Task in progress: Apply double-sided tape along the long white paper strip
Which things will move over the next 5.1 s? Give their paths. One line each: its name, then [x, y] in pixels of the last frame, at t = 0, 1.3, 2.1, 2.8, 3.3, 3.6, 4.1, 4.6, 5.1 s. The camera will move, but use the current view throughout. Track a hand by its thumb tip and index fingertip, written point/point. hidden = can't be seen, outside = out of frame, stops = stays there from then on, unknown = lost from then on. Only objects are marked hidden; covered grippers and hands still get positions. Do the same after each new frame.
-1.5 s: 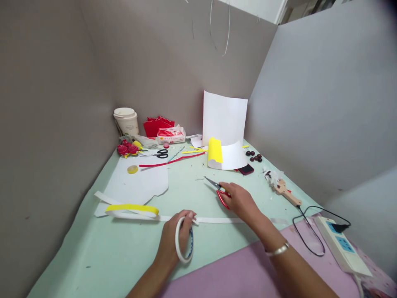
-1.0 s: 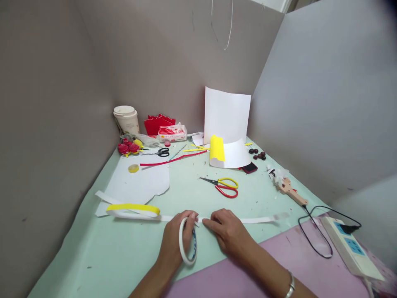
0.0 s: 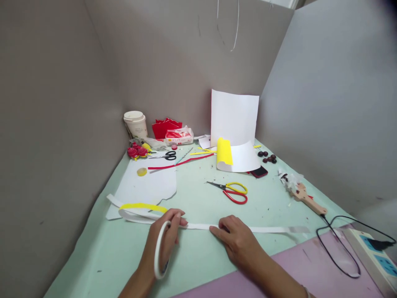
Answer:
white double-sided tape roll: [163, 250] [159, 250] [173, 261] [195, 232] [203, 244] [207, 227] [205, 224] [206, 226] [226, 242]
left hand: [181, 212]/[184, 214] [178, 209]/[181, 211] [176, 212]/[195, 213] [195, 224]/[194, 213] [203, 252]/[218, 238] [201, 257]/[214, 237] [184, 212]/[188, 218] [189, 218]/[187, 227] [179, 219]/[177, 231]
right hand: [225, 232]/[210, 228] [213, 233]/[205, 227] [190, 255]/[192, 242] [207, 218]/[208, 217] [207, 219]/[199, 240] [211, 217]/[207, 226] [206, 236]/[208, 243] [207, 233]/[207, 240] [217, 224]/[211, 224]

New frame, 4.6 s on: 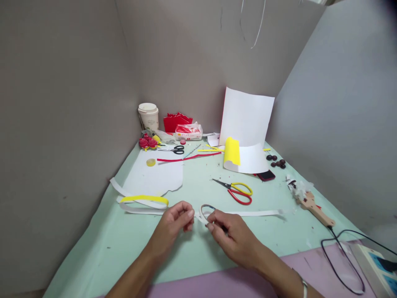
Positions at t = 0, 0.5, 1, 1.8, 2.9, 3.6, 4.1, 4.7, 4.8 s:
white double-sided tape roll: [210, 219] [228, 237] [232, 236] [228, 234] stops
left hand: [194, 210]/[192, 218] [185, 209]/[181, 220] [185, 213]/[182, 222] [185, 213]/[183, 222] [183, 214]/[182, 222] [184, 214]/[183, 221] [183, 214]/[182, 219] [188, 219]/[194, 215] [190, 219]/[195, 215]
right hand: [210, 226]/[210, 233] [221, 219]/[215, 219] [223, 222]/[209, 218] [219, 215]/[208, 215] stops

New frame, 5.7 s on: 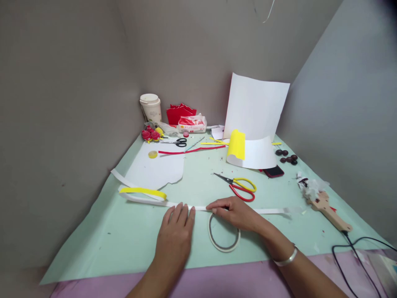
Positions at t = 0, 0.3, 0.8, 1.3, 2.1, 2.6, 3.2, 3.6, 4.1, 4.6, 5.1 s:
white double-sided tape roll: [224, 231] [224, 231] [224, 231] [226, 229] [229, 228] [229, 228] [229, 227] [227, 222] [223, 218] [203, 222] [202, 216]
long white paper strip with yellow back: [197, 208] [198, 208] [193, 208] [194, 208] [196, 208] [196, 208] [201, 207] [207, 208] [206, 210] [168, 205] [210, 202]
left hand: [186, 222]/[194, 210] [186, 222]/[195, 210] [186, 224]/[197, 209] [188, 223]/[199, 208] [193, 225]/[203, 208] [195, 227]/[207, 208] [184, 222]/[196, 205] [200, 204]/[203, 204] [200, 206]/[204, 208] [207, 205]/[209, 205] [204, 199]/[208, 202]
right hand: [215, 210]/[206, 211] [215, 210]/[206, 211] [215, 211]/[206, 210] [218, 211]/[209, 210] [221, 210]/[213, 210] [222, 210]/[214, 211] [221, 209]/[214, 210] [221, 206]/[214, 203] [218, 206]/[213, 199] [205, 201]/[201, 193] [241, 187]/[235, 181]

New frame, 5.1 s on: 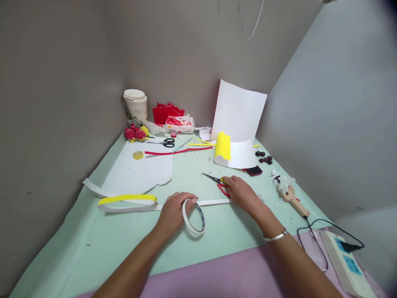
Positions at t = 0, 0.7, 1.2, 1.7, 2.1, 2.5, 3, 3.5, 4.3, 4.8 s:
white double-sided tape roll: [194, 217] [190, 215] [189, 214] [188, 214] [188, 213] [188, 214] [188, 214] [181, 207] [176, 204] [164, 196]
red and yellow handled scissors: [221, 183] [226, 234] [226, 243] [220, 242] [215, 239] [210, 236] [210, 234] [219, 191] [208, 175] [208, 175]
long white paper strip with yellow back: [201, 203] [200, 201] [201, 200] [200, 200] [199, 200] [197, 200] [197, 201] [200, 203] [195, 205] [188, 208]
left hand: [196, 200]/[199, 203] [195, 197]/[194, 202] [194, 194]/[193, 201] [194, 194]/[193, 201] [194, 194]/[193, 202] [194, 194]/[193, 203] [193, 194]/[192, 203] [187, 187]/[188, 194] [180, 184]/[183, 189] [172, 180]/[172, 184]
right hand: [228, 187]/[222, 181] [230, 229]/[220, 233] [227, 228]/[213, 235] [225, 223]/[206, 235] [217, 221]/[202, 232] [214, 216]/[206, 245] [211, 217]/[206, 244] [216, 194]/[217, 184] [208, 210]/[198, 210] [207, 211]/[195, 208]

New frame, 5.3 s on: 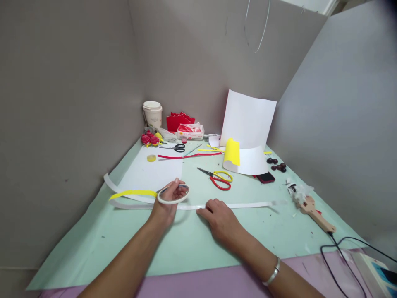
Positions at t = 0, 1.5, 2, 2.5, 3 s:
white double-sided tape roll: [173, 195] [174, 196] [176, 197] [195, 184] [199, 147]
long white paper strip with yellow back: [191, 208] [186, 209] [187, 207] [185, 207] [182, 207]
left hand: [182, 180]/[182, 184] [182, 180]/[183, 185] [185, 181]/[186, 186] [202, 170]/[200, 171] [201, 140]/[198, 139]
right hand: [212, 216]/[198, 212] [197, 222]/[183, 210] [192, 224]/[180, 209] [190, 224]/[181, 213] [188, 230]/[181, 214]

